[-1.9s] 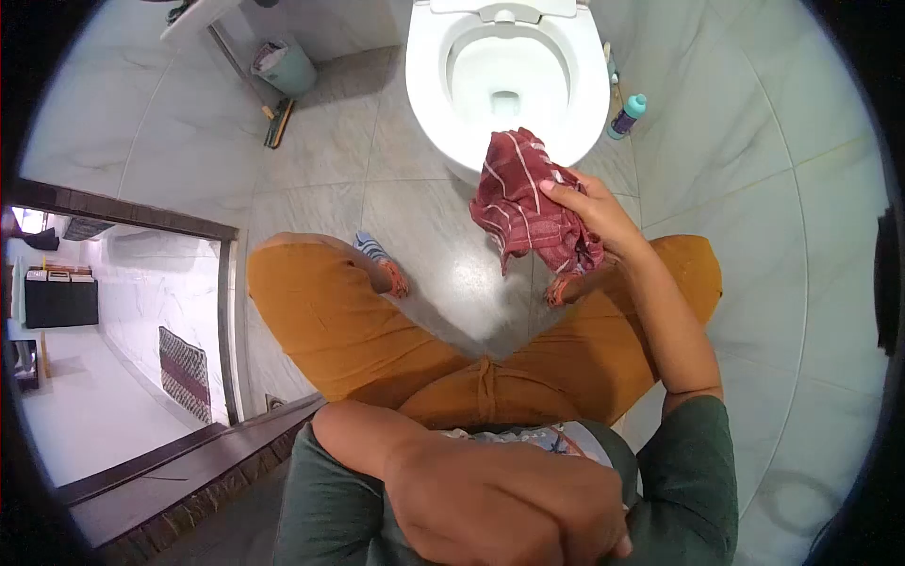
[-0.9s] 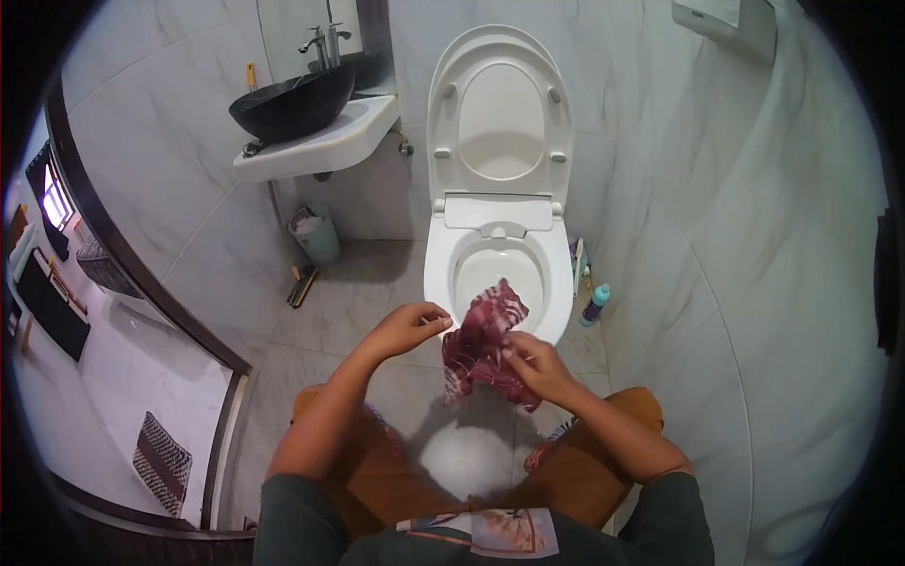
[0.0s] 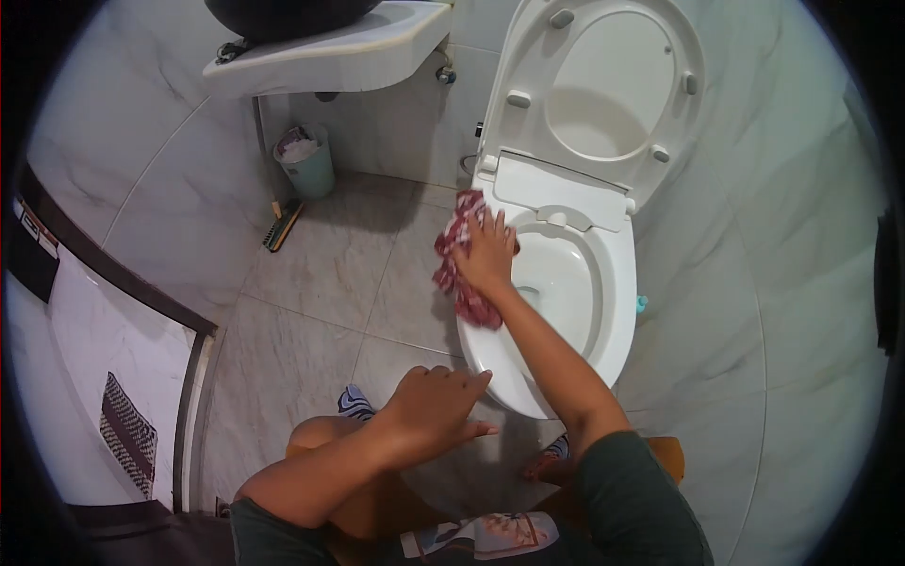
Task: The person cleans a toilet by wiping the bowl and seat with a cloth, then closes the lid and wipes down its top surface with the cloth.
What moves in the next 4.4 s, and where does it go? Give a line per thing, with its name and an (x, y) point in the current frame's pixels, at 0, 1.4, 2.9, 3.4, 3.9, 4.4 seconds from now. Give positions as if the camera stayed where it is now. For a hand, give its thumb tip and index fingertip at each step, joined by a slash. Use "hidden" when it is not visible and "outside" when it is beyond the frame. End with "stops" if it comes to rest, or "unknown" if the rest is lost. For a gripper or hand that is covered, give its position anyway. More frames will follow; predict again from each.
red checkered cloth: (468, 259) (472, 244) (485, 237) (483, 224) (511, 388) (610, 324)
left hand: (493, 426)/(488, 376) (499, 436)/(499, 374) (520, 224)/(478, 209) (480, 209)/(472, 200) (546, 431)/(513, 403) (652, 363)/(645, 327)
right hand: (455, 247)/(472, 214) (462, 228)/(479, 192) (477, 233)/(495, 205) (471, 214)/(487, 190) (526, 415)/(526, 388) (584, 334)/(600, 315)

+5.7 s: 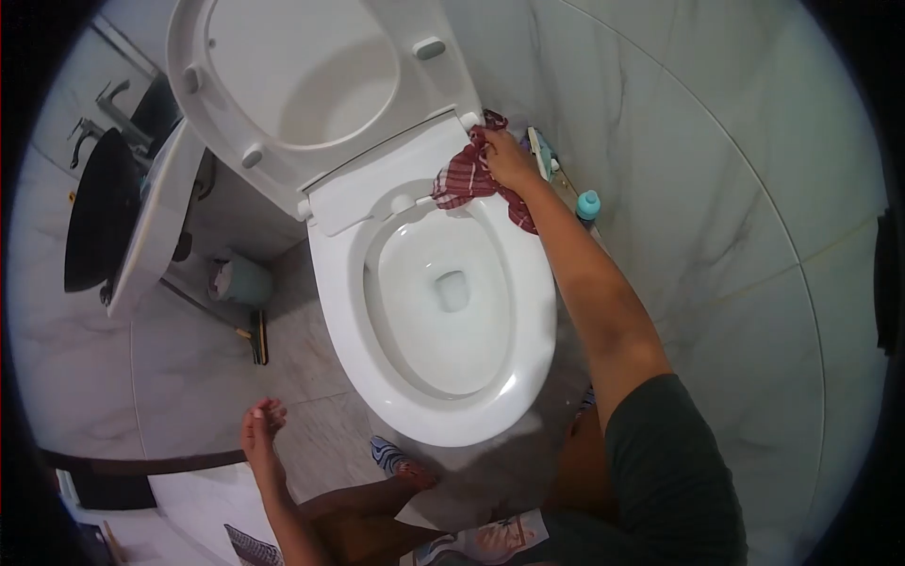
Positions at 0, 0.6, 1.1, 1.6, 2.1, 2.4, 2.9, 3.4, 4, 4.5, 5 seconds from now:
red checkered cloth: (481, 173) (486, 149) (492, 156) (540, 308) (498, 487) (446, 438) (371, 374) (455, 454) (387, 398) (357, 406) (333, 339)
left hand: (259, 411)/(269, 400) (278, 391)/(286, 384) (282, 397)/(292, 388) (275, 437)/(285, 422) (280, 477)/(280, 457) (257, 490)/(256, 470) (264, 474)/(267, 456) (277, 479)/(280, 460) (279, 509)/(272, 485) (272, 520)/(264, 498) (299, 506)/(294, 477)
right hand: (490, 147)/(484, 134) (496, 124)/(486, 120) (492, 122)/(473, 127) (545, 258)/(539, 267) (494, 478)/(484, 447) (460, 453)/(414, 438) (341, 368)/(336, 360) (458, 458)/(423, 453) (361, 424)/(344, 406) (365, 424)/(335, 396) (324, 346)/(307, 316)

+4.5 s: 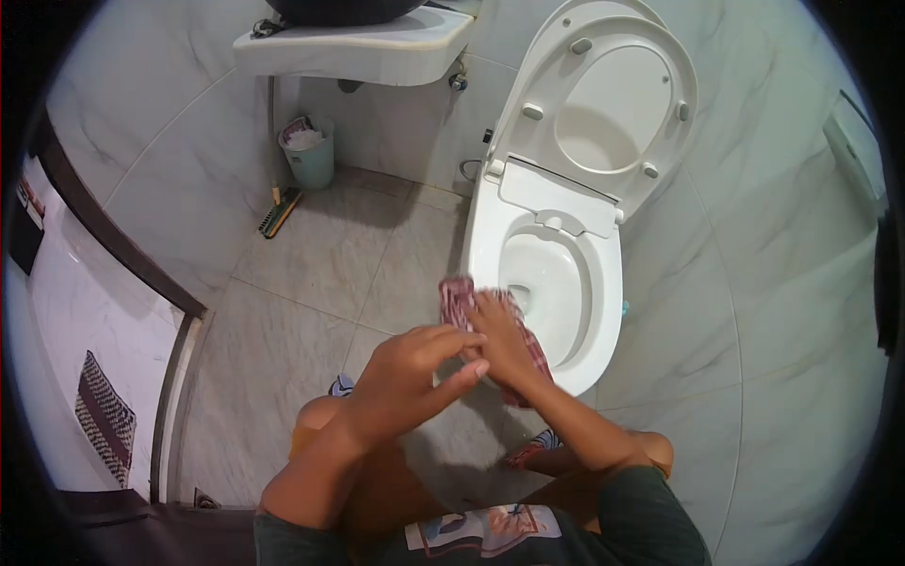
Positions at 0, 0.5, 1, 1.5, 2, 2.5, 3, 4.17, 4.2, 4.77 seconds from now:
red checkered cloth: (481, 325) (475, 266) (477, 289) (471, 256) (483, 268) (559, 373) (499, 368) (448, 204) (441, 201) (468, 394)
left hand: (478, 371)/(478, 343) (486, 371)/(486, 341) (509, 377)/(506, 339) (511, 432)/(515, 389) (476, 334)/(463, 309) (528, 327)/(525, 325) (425, 273)/(441, 272) (451, 198)/(465, 193) (449, 201)/(463, 196) (474, 340)/(480, 335)
right hand: (469, 345)/(469, 307) (462, 266)/(465, 234) (464, 302)/(467, 267) (454, 256)/(455, 229) (458, 274)/(463, 260) (574, 357)/(563, 334) (562, 358)/(540, 359) (647, 390)/(644, 374) (648, 388)/(647, 371) (653, 403)/(651, 389)

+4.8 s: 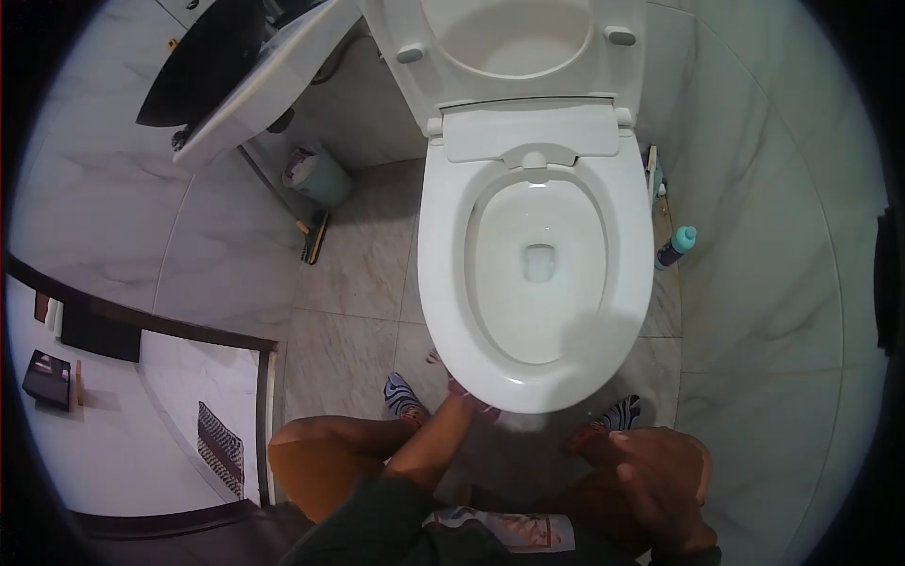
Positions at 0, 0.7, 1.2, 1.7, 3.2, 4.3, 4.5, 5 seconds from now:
red checkered cloth: (467, 395) (411, 286) (388, 250) (361, 153) (426, 165) (432, 180) (428, 193) (425, 169)
left hand: (469, 332)/(476, 325) (422, 266)/(436, 255) (370, 218)/(364, 208) (364, 127)/(388, 103) (394, 183)/(429, 178) (391, 181)/(430, 177) (385, 181)/(426, 177) (383, 166)/(418, 161)
right hand: (622, 469)/(623, 444) (612, 451)/(611, 427) (581, 457)/(583, 429) (342, 197)/(361, 91) (409, 182)/(406, 167) (411, 186)/(409, 169) (411, 205)/(409, 189) (416, 160)/(416, 152)

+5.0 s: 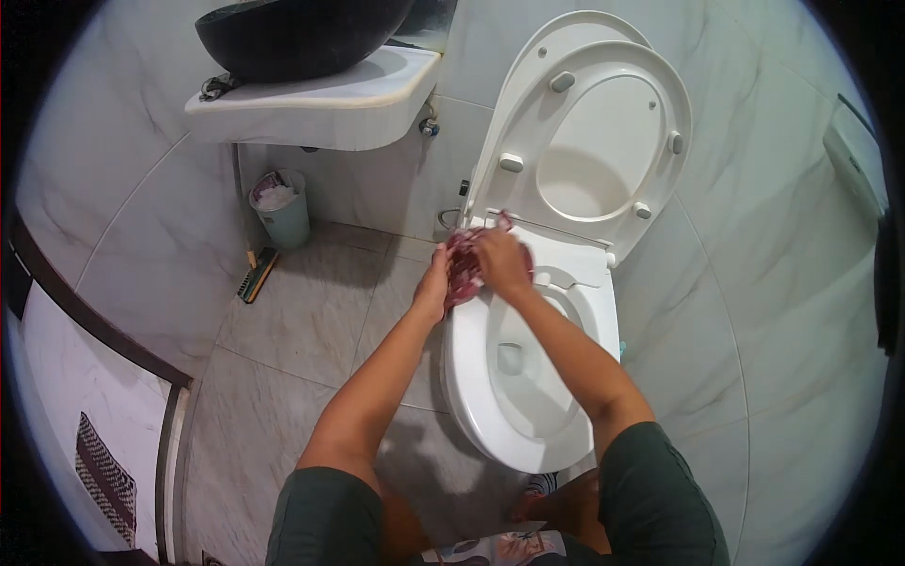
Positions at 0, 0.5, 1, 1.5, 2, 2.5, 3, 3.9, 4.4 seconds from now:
red checkered cloth: (478, 263) (496, 256) (529, 254) (508, 253) (514, 249) (509, 117) (513, 162) (549, 213) (650, 281)
white toilet seat: (591, 147) (591, 147) (591, 147) (591, 147) (591, 147) (591, 147) (596, 144) (657, 225) (661, 236)
left hand: (440, 246)/(462, 251) (485, 265)/(477, 250) (492, 283)/(489, 262) (478, 280)/(462, 258) (505, 272)/(487, 254) (445, 187)/(443, 175) (442, 200)/(442, 185) (608, 246)/(603, 178) (632, 278)/(620, 185)
right hand: (477, 253)/(478, 246) (511, 254)/(507, 231) (575, 261)/(563, 243) (548, 254)/(529, 238) (554, 244)/(543, 232) (578, 102)/(570, 79) (539, 136)/(553, 126) (561, 209)/(569, 179) (703, 266)/(694, 248)

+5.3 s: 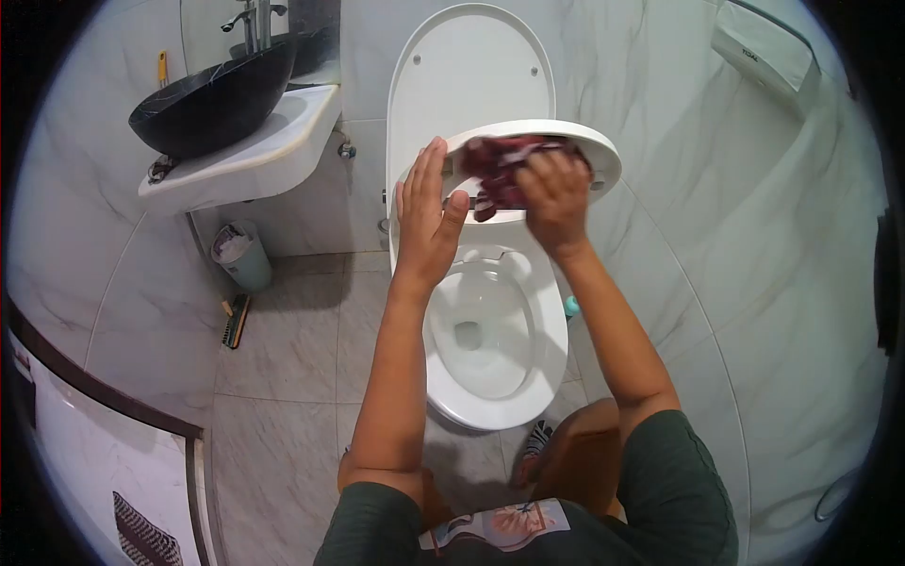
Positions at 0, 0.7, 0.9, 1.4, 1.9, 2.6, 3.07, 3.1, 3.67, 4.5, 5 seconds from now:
red checkered cloth: (515, 170) (540, 166) (559, 221) (531, 250) (739, 270) (738, 361) (696, 361) (688, 357) (552, 350) (531, 228) (413, 261)
white toilet seat: (512, 173) (509, 160) (506, 162) (510, 184) (508, 206) (489, 312) (487, 319) stops
left hand: (466, 195)/(442, 145) (456, 196)/(422, 150) (424, 193)/(394, 165) (427, 198)/(396, 175) (410, 213)/(402, 197) (425, 349)/(409, 321) (428, 360)/(403, 331) (427, 357)/(402, 328) (457, 411)/(417, 364) (460, 414)/(422, 363) (426, 340)/(382, 307)
right hand: (530, 186)/(523, 170) (560, 168)/(556, 137) (602, 202)/(604, 170) (575, 234)/(586, 213) (775, 272)/(782, 251) (772, 362)/(783, 340) (728, 359)/(741, 335) (721, 355)/(734, 330) (553, 378)/(555, 351) (515, 224)/(523, 213) (371, 290)/(375, 279)

